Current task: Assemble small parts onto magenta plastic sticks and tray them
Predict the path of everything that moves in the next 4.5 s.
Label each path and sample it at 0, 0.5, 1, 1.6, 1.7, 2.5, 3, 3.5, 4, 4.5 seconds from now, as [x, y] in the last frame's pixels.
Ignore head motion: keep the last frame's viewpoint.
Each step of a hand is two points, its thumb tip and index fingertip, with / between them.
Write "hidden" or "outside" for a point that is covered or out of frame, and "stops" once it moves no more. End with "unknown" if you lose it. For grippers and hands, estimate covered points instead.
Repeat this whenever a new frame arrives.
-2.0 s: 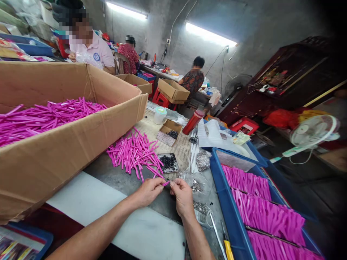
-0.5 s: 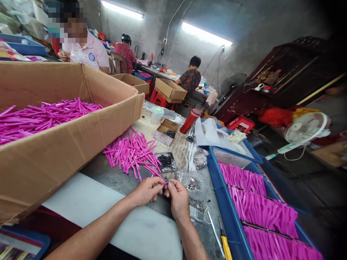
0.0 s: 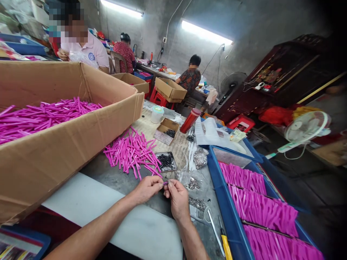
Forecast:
left hand: [162, 185]/[163, 190] [163, 185]/[162, 190] [164, 184]/[162, 189] [164, 184]/[161, 189] [164, 184]/[160, 189] [164, 185]/[162, 190] [163, 185]/[166, 181] stops
right hand: [170, 182]/[167, 185] [170, 182]/[167, 185] [170, 182]/[167, 184] [172, 184]/[170, 185] [173, 185]/[170, 186] [196, 180]/[192, 182] [190, 183]/[187, 184] stops

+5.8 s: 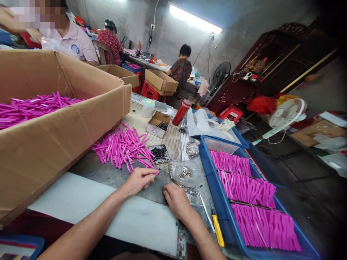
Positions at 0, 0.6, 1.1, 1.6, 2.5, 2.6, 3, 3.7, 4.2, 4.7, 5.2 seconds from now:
magenta plastic stick: [155, 174] [156, 174] [156, 174] [156, 175] [173, 185] stops
small metal clip: hidden hidden hidden [163, 184] [175, 184] [175, 184] [173, 183] [175, 183] hidden hidden hidden
left hand: [154, 177]/[159, 173] [155, 177]/[159, 173] [154, 178]/[159, 173] [156, 180]/[160, 173] [170, 191]/[178, 184] [170, 192]/[179, 184] [170, 193]/[178, 185] stops
right hand: [166, 191]/[162, 193] [167, 191]/[164, 192] [166, 190]/[163, 192] [165, 185]/[163, 188] [177, 186]/[175, 187] [177, 186]/[174, 188] [176, 186]/[172, 188] [180, 185]/[174, 192] stops

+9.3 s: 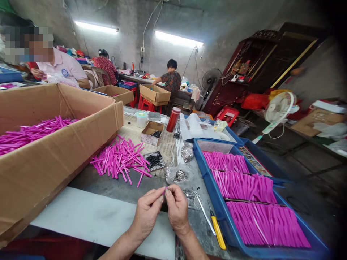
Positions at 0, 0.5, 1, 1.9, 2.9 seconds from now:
left hand: [164, 198]/[168, 189] [163, 197]/[168, 191] [164, 198]/[168, 190] [163, 198]/[171, 187] [156, 199]/[164, 194]

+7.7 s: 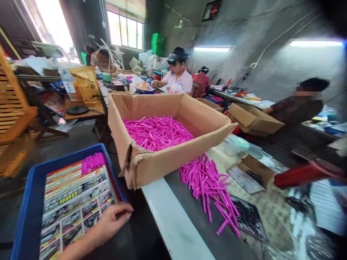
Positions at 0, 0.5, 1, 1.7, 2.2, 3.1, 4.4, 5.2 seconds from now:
left hand: [129, 214]/[133, 215] [196, 198]/[201, 203] [213, 201]/[209, 202] outside/[254, 253] outside/[253, 248] outside outside outside

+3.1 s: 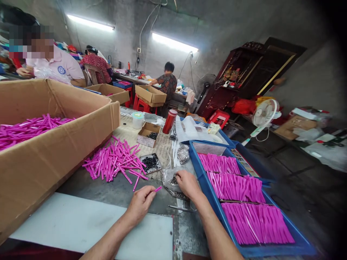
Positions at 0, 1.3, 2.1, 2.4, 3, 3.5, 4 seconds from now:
magenta plastic stick: [157, 190] [155, 190] [153, 189] [146, 182] stops
left hand: [155, 192]/[156, 197] [153, 192]/[156, 197] [151, 191]/[153, 196] [145, 186]/[147, 187] stops
right hand: [178, 176]/[176, 179] [165, 191]/[165, 196] [160, 194]/[158, 197] [155, 180]/[152, 182] [155, 180]/[153, 179] [155, 180]/[153, 182] [154, 182]/[153, 182]

